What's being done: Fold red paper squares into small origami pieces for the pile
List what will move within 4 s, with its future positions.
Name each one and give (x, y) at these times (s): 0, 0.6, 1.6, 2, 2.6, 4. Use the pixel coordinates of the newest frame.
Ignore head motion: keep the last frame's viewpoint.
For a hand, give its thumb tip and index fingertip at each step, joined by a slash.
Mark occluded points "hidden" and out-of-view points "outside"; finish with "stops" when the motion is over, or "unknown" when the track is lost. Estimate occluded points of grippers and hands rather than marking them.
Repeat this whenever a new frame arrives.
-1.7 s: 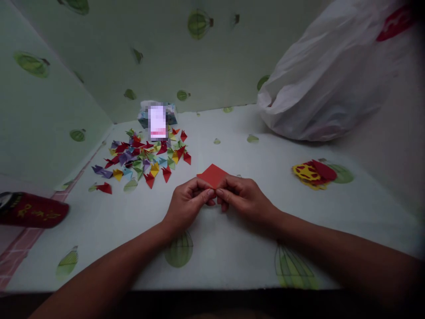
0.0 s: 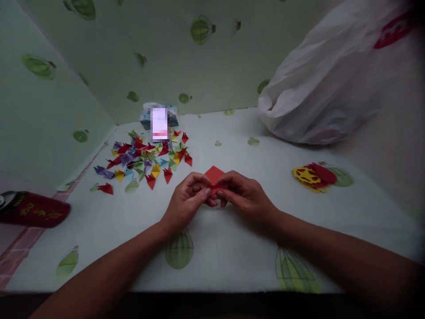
left hand: (214, 189)/(209, 186) (214, 190)/(207, 185) (220, 195)/(212, 187) (218, 192)/(211, 188) (217, 191)/(211, 192) (217, 189)/(212, 197)
right hand: (216, 192)/(217, 191) (217, 192)/(217, 189) (218, 190)/(219, 190) (218, 189)/(220, 192) (217, 191)/(220, 194) (219, 194)/(224, 204)

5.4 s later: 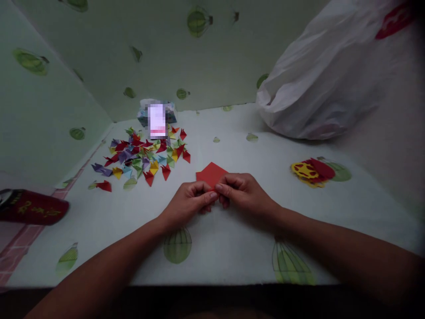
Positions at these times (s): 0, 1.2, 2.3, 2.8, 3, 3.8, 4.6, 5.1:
red folded origami paper: (212, 175) (209, 177) (210, 174) (207, 172) (208, 172) (206, 174) (208, 166) (208, 168)
left hand: (219, 194)/(213, 201) (218, 198)/(213, 204) (216, 196)/(213, 211) (217, 191)/(219, 198) (223, 191)/(217, 199) (208, 164)/(206, 174) (207, 171)/(204, 182) (211, 177)/(206, 188)
right hand: (215, 187)/(223, 199) (215, 191)/(224, 202) (218, 192)/(225, 208) (212, 183)/(223, 196) (216, 181)/(227, 195) (204, 164)/(211, 174) (206, 174)/(212, 186) (209, 168)/(217, 183)

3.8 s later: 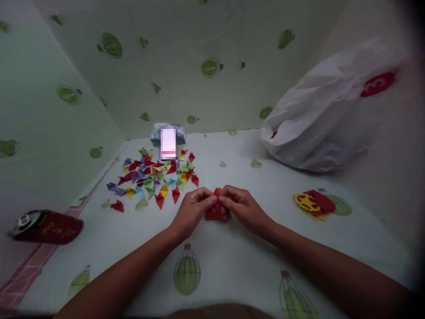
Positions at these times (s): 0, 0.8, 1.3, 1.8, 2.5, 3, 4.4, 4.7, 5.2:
red folded origami paper: (217, 206) (219, 196) (218, 198) (218, 198) (219, 204) (220, 204) (224, 202) stops
left hand: (220, 196)/(216, 204) (218, 201)/(214, 212) (222, 208)/(216, 217) (222, 210)/(217, 219) (221, 204)/(218, 212) (221, 204)/(217, 207) (227, 212)/(225, 215) (226, 214)/(226, 218) (222, 212)/(223, 216)
right hand: (216, 197)/(222, 205) (217, 204)/(222, 216) (220, 199)/(226, 213) (221, 199)/(229, 219) (219, 197)/(224, 211) (221, 201)/(224, 207) (230, 209)/(229, 216) (230, 210)/(231, 216) (225, 213)/(229, 217)

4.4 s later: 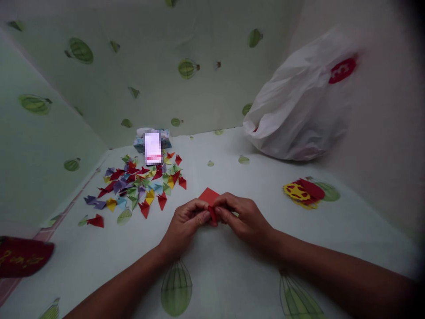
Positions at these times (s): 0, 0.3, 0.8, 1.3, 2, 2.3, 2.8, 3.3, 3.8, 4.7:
right hand: (218, 208)/(217, 216) (218, 210)/(218, 215) (213, 213)/(217, 217) (212, 214)/(217, 218) (213, 212)/(216, 219) (213, 213)/(218, 218) (211, 215)/(216, 218) (212, 216)/(215, 217) (212, 215)/(215, 218) (213, 211)/(217, 211)

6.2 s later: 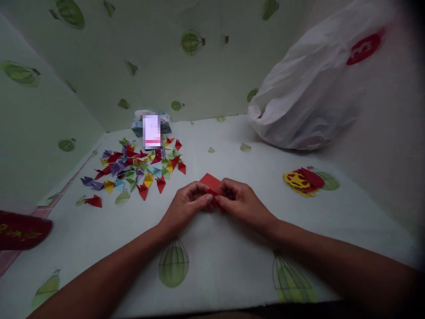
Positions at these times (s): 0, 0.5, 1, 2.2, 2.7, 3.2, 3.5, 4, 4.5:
left hand: (215, 195)/(210, 194) (211, 196)/(210, 196) (216, 201)/(211, 198) (215, 201)/(214, 206) (212, 199)/(210, 206) (207, 199)/(208, 206) (206, 196)/(207, 202) (206, 194)/(206, 202) (212, 195)/(211, 194)
right hand: (215, 198)/(220, 201) (210, 191)/(216, 202) (209, 197)/(217, 203) (211, 202)/(218, 200) (211, 203)/(217, 200) (212, 205)/(220, 208) (211, 202)/(220, 206) (207, 202)/(216, 206) (212, 199)/(220, 205)

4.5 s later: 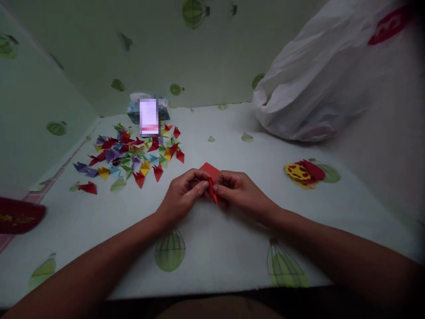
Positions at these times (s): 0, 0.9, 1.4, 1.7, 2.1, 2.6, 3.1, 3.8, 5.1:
left hand: (210, 184)/(210, 183) (213, 188)/(210, 184) (213, 186)/(208, 183) (213, 186)/(207, 185) (213, 188)/(208, 190) (213, 197)/(209, 198) (221, 194)/(207, 175) (211, 182)/(203, 178) (211, 183)/(211, 183)
right hand: (210, 188)/(219, 194) (209, 186)/(217, 192) (208, 188)/(217, 193) (207, 188)/(216, 194) (209, 187)/(215, 193) (209, 189)/(216, 196) (221, 170)/(230, 178) (208, 185)/(218, 191) (210, 182)/(217, 187)

